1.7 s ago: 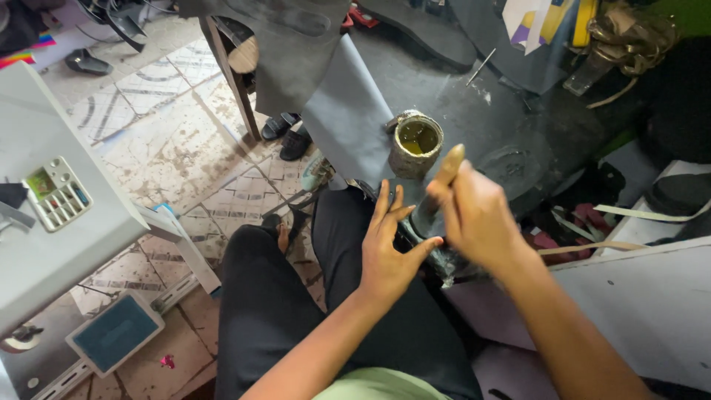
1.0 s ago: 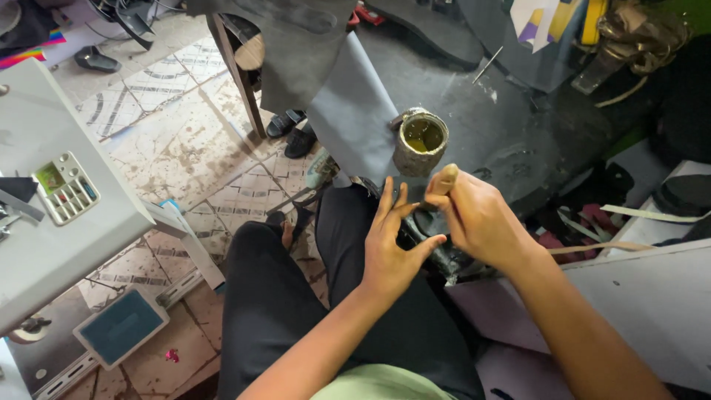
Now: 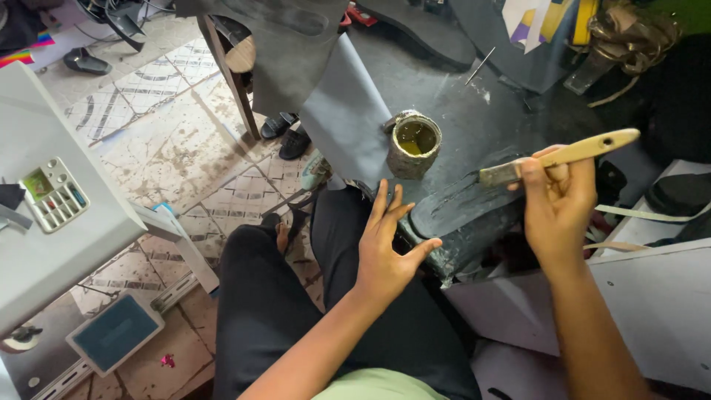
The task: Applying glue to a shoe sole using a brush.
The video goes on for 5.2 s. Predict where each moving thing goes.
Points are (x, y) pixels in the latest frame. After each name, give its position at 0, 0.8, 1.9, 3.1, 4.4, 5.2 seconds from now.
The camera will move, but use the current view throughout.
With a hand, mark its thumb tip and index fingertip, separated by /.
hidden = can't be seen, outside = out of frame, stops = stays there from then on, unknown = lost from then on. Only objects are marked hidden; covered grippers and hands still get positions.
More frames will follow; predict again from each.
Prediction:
wooden-handled glue brush: (552, 159) (435, 170) (524, 146) (517, 121) (424, 113) (468, 101)
right hand: (523, 166)/(528, 157) (427, 178)/(436, 178) (501, 155)/(522, 150) (494, 128)/(515, 119) (409, 130)/(425, 119) (456, 98)/(463, 100)

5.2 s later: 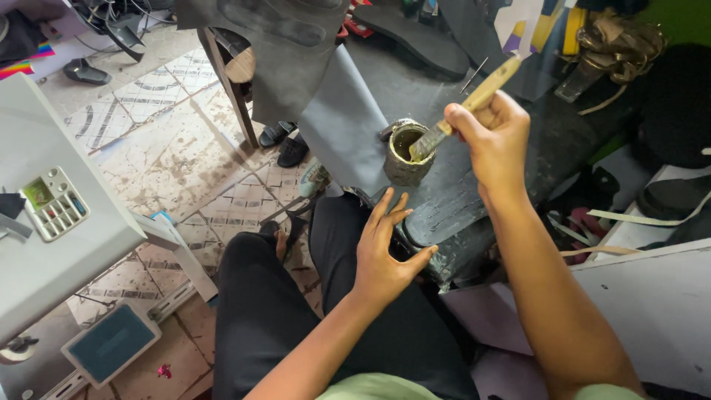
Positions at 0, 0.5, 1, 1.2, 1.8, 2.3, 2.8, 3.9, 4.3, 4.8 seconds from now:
wooden-handled glue brush: (463, 109) (508, 125) (558, 176) (578, 197) (455, 212) (465, 213) (467, 208) (498, 195) (496, 193) (515, 175)
right hand: (451, 105)/(459, 107) (532, 106)/(522, 119) unknown

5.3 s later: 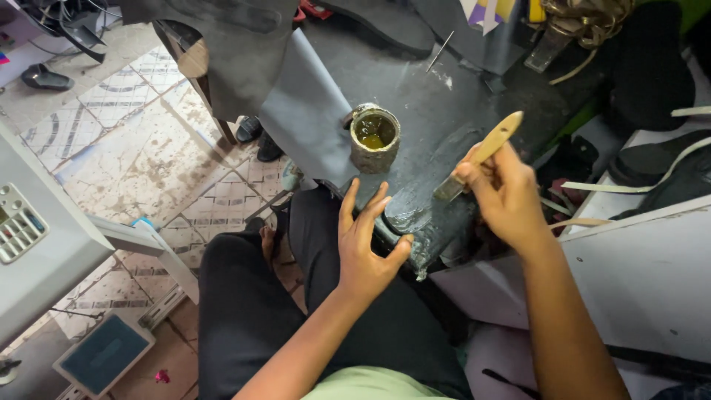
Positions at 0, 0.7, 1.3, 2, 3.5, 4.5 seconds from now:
wooden-handled glue brush: (477, 158) (489, 139) (465, 155) (454, 168) (425, 159) (412, 154)
right hand: (474, 155)/(481, 147) (470, 147)/(483, 139) (443, 172)/(451, 163) (434, 186)/(442, 174) (407, 177)/(417, 165) (402, 163)/(415, 155)

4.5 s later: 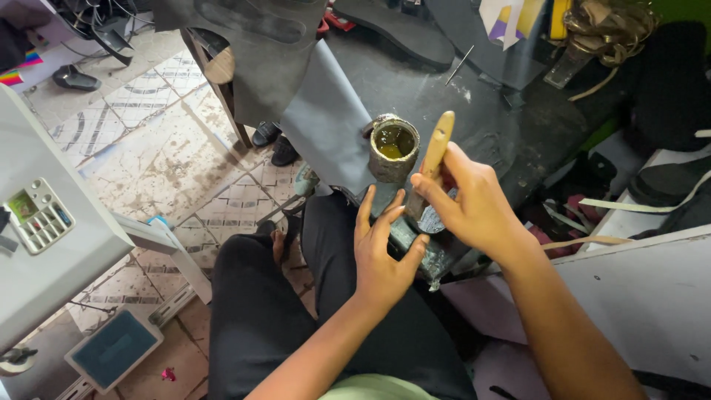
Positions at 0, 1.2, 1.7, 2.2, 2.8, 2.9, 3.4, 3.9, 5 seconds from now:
wooden-handled glue brush: (430, 166) (479, 159) (504, 156) (500, 176) (499, 150) (489, 153) (497, 114) (391, 129) (492, 94)
left hand: (423, 240)/(403, 211) (431, 234)/(403, 201) (423, 243)/(395, 208) (420, 247)/(392, 209) (414, 250)/(389, 213) (413, 250)/(389, 212) (413, 253)/(390, 216) stops
right hand: (420, 175)/(433, 167) (458, 172)/(472, 160) (474, 175)/(489, 163) (479, 179)/(494, 170) (467, 169)/(484, 158) (464, 170)/(480, 160) (479, 118)/(481, 114) (383, 142)/(394, 132) (514, 81)/(510, 91)

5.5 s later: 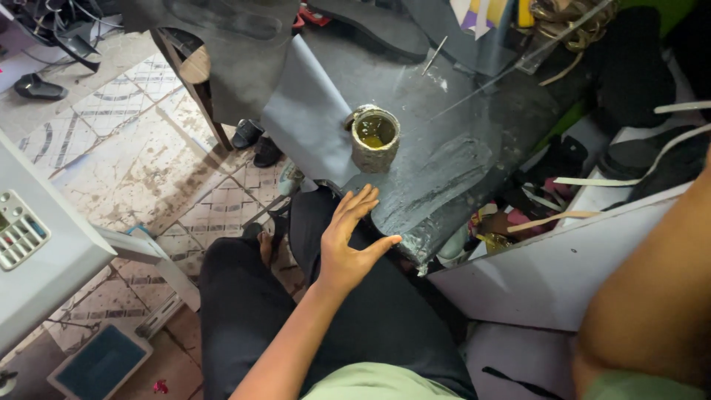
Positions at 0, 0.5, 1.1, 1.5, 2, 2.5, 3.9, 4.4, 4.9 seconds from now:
wooden-handled glue brush: hidden hidden (450, 134) (391, 114) (592, 83) (475, 140) (474, 117) (462, 122) (466, 120)

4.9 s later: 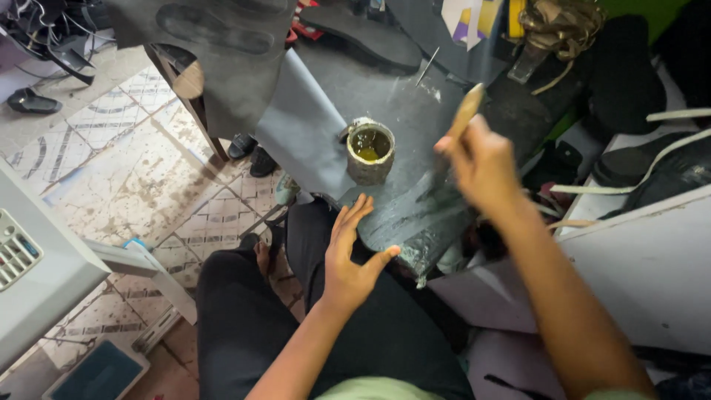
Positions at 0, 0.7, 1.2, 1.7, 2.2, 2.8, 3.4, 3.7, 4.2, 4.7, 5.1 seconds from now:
wooden-handled glue brush: (458, 129) (464, 128) (442, 147) (436, 141) (437, 137) (454, 146) (458, 125) (455, 116) (462, 128) (488, 123) (500, 128)
right hand: (440, 140)/(454, 136) (444, 142)/(455, 136) (433, 152)/(446, 145) (430, 142)/(448, 138) (429, 145)/(447, 140) (446, 147)/(465, 141) (451, 129)/(471, 122) (443, 128)/(465, 121) (454, 127)/(478, 123) (461, 131)/(482, 128) (469, 137)/(487, 134)

